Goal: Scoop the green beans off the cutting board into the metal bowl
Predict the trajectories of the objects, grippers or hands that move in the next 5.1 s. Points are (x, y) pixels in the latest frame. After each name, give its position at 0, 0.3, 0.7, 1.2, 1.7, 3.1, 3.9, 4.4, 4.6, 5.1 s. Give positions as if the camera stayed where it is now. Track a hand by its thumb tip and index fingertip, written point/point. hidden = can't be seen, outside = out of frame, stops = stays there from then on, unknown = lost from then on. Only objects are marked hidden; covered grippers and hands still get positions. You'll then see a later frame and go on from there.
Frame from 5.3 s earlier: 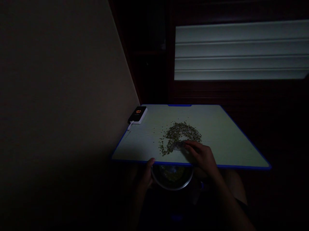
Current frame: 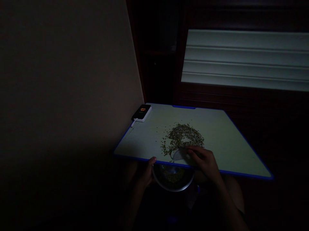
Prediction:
clear plastic scraper: (180, 154) (179, 155) (179, 153) (181, 155) (182, 155) (179, 156) (187, 145) (185, 144) (186, 143) (186, 146)
right hand: (190, 152)/(186, 149) (190, 153)/(186, 149) (190, 152)/(186, 148) (190, 152)/(186, 149) (191, 151)/(187, 148) (189, 153)/(184, 150) (197, 146)/(195, 142) (194, 147)/(191, 143) (195, 147)/(192, 142) (193, 147)/(190, 144)

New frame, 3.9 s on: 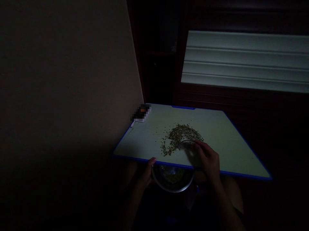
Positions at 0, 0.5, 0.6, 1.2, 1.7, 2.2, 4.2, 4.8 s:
clear plastic scraper: (187, 146) (185, 145) (186, 144) (186, 147) (181, 150) (184, 149) (189, 151) (191, 155)
right hand: (197, 147)/(195, 143) (194, 148)/(191, 144) (195, 148)/(192, 143) (193, 148)/(190, 144) (191, 151)/(187, 148) (195, 148)/(192, 146) (197, 153)/(196, 147) (198, 153)/(198, 152)

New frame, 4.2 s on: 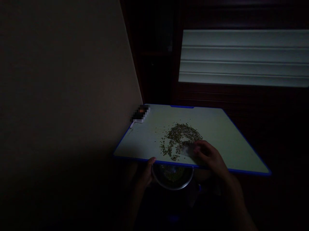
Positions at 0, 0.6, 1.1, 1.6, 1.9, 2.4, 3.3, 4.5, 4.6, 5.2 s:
clear plastic scraper: (187, 150) (190, 153) (188, 156) (186, 158) (185, 158) (184, 156) stops
right hand: (195, 151)/(194, 145) (197, 151)/(197, 149) (196, 155)/(195, 155) (193, 157)/(193, 157) (193, 156)/(192, 156) (191, 154)/(189, 151) stops

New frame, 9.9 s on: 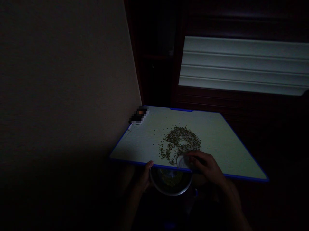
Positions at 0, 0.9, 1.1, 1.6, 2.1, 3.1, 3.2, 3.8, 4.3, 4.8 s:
clear plastic scraper: (183, 161) (182, 157) (184, 153) (182, 155) (184, 158) (184, 157) (183, 157) (183, 159) stops

